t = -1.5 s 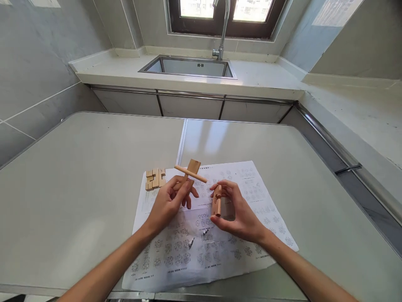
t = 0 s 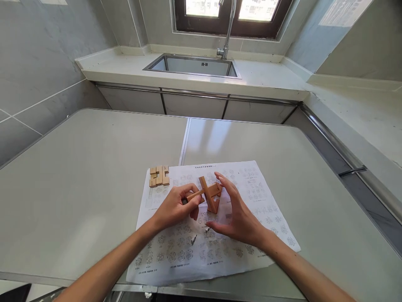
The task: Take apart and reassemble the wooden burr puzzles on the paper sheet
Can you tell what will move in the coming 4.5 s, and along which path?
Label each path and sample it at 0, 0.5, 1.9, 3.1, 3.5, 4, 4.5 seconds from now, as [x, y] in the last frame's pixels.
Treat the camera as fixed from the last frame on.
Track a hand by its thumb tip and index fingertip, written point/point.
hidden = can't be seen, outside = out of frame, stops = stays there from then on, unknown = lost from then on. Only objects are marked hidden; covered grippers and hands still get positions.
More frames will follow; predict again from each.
flat wooden plate with closed slot: [207, 194] [211, 205] [219, 214] [235, 201] [232, 190] [226, 199] [226, 196]
flat wooden plate with G-shaped notch: [201, 194] [204, 204] [209, 205] [195, 192] [200, 188] [201, 193] [200, 192]
left hand: [204, 198]/[198, 206] [204, 210]/[201, 215] [209, 207]/[202, 214] [194, 193]/[188, 201] [200, 193]/[195, 199] [200, 198]/[191, 205] [201, 196]/[193, 200]
right hand: [209, 222]/[220, 180] [210, 222]/[212, 189] [216, 224]/[214, 193] [227, 211]/[229, 182] [222, 198]/[227, 179] [216, 209]/[217, 185] [217, 203]/[220, 178]

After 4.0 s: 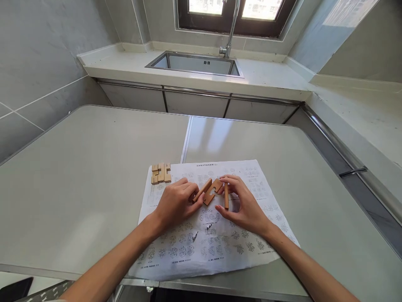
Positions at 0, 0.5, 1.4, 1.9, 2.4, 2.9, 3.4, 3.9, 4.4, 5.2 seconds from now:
flat wooden plate with closed slot: [227, 196] [227, 194] [226, 198] [225, 198] [223, 202] [218, 199] [211, 195] [201, 179] [192, 172] [191, 170]
flat wooden plate with C-shaped notch: [212, 192] [212, 192] [212, 192] [212, 192] [213, 197] [209, 195] [202, 196] [193, 181] [183, 176] [181, 177]
flat wooden plate with G-shaped notch: [202, 190] [202, 189] [200, 189] [200, 189] [202, 190] [199, 196] [195, 196] [185, 177] [180, 178] [171, 180]
left hand: [201, 195]/[192, 202] [202, 193]/[194, 197] [201, 193]/[199, 189] [202, 194]/[200, 188] [206, 201]/[208, 188] [209, 207]/[213, 186] [209, 207]/[217, 193] [201, 192]/[206, 177] [191, 185]/[197, 170] [199, 194]/[211, 190]
right hand: [217, 206]/[219, 182] [218, 200]/[222, 176] [216, 204]/[219, 180] [216, 205]/[217, 178] [215, 210]/[212, 182] [215, 213]/[210, 186] [215, 215]/[209, 186] [214, 215]/[209, 187] [215, 214]/[208, 187] [215, 214]/[207, 190]

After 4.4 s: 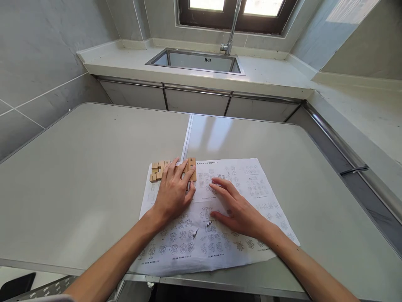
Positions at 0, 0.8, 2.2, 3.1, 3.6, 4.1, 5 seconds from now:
flat wooden plate with G-shaped notch: [180, 176] [171, 178] stops
left hand: [191, 183]/[197, 168] [199, 191]/[211, 188] [202, 200]/[206, 204] stops
right hand: [214, 212]/[208, 185] [214, 211]/[207, 188] [214, 212]/[207, 194] stops

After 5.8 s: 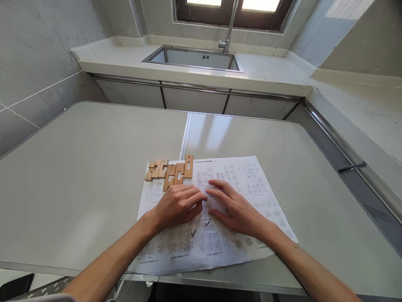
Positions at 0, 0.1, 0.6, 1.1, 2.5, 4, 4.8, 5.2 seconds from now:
pale notched wooden bar: [150, 171] [150, 171] [150, 171] [150, 171] hidden [142, 181] [170, 189] [168, 184]
pale wooden bar with narrow waist: [156, 169] [156, 169] hidden hidden hidden [144, 178] [191, 201] [191, 201]
pale wooden bar with wide notch: [163, 169] [163, 169] hidden hidden [157, 171] [144, 169] [159, 158] [159, 158]
left hand: [199, 198]/[204, 202] [197, 195]/[204, 199] [189, 174]/[183, 156] [185, 171]/[181, 160] [161, 159]/[157, 163] [149, 180]/[131, 164] [157, 172]/[154, 173] [164, 179]/[160, 173]
right hand: [212, 211]/[205, 193] [212, 211]/[205, 193] [212, 210]/[204, 192] [213, 210]/[205, 193] [213, 208]/[206, 191] [214, 205]/[208, 189] stops

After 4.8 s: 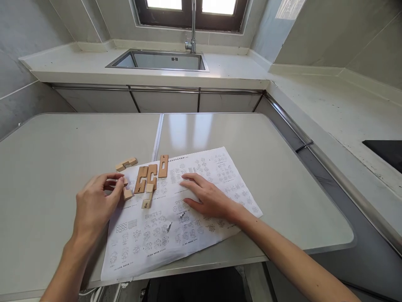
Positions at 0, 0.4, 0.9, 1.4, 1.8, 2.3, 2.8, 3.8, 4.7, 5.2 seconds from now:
pale notched wooden bar: [126, 192] [127, 188] [122, 177] [121, 196] [155, 213] [159, 200] [163, 188] [178, 181] [178, 181] [180, 177]
pale wooden bar with narrow waist: [148, 196] [148, 196] [148, 196] [148, 196] [160, 201] [175, 208] [193, 179] [208, 167] [205, 177] [203, 167]
pale wooden bar with wide notch: [126, 164] [126, 164] [126, 164] [129, 178] [164, 199] [166, 192] [173, 175] [188, 179] [189, 186] [189, 186]
left hand: [124, 179]/[123, 180] [133, 185]/[131, 179] [132, 175]/[119, 162] [136, 189]/[125, 185] [169, 209]/[165, 201] [159, 191]/[163, 204] [165, 170]/[171, 189] [176, 170]/[190, 180] [181, 178]/[187, 182] [183, 181]/[188, 184]
right hand: [186, 199]/[179, 186] [185, 200]/[177, 187] [185, 200]/[177, 187] [185, 200]/[177, 187] [184, 206]/[173, 190] [179, 217]/[165, 201] [191, 181]/[191, 182] [197, 170]/[197, 176] [197, 177]/[208, 186] [202, 170]/[197, 171]

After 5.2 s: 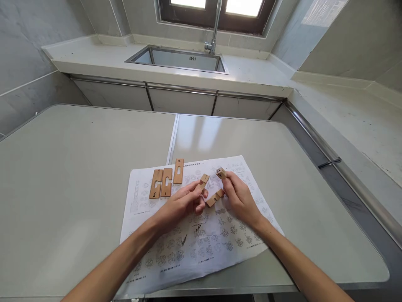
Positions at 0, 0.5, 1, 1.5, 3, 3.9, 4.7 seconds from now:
pale notched wooden bar: [202, 185] [209, 187] [208, 183] [207, 181] [194, 180] [199, 187] [205, 194]
pale wooden bar with narrow waist: [223, 175] [219, 183] [212, 183] [208, 183] [198, 177] [203, 193] [207, 202]
pale wooden bar with wide notch: [215, 198] [215, 198] hidden hidden [210, 201] [214, 183] [216, 199]
left hand: [206, 190]/[209, 193] [211, 191]/[218, 195] [213, 193]/[216, 198] [212, 192]/[212, 204] [196, 176]/[200, 187] [196, 179]/[201, 181] [201, 187]/[200, 196]
right hand: [225, 179]/[218, 178] [223, 183]/[216, 186] [216, 191]/[219, 185] [216, 193]/[216, 188] [207, 209]/[204, 193] [221, 185]/[213, 181] [213, 203]/[216, 200]

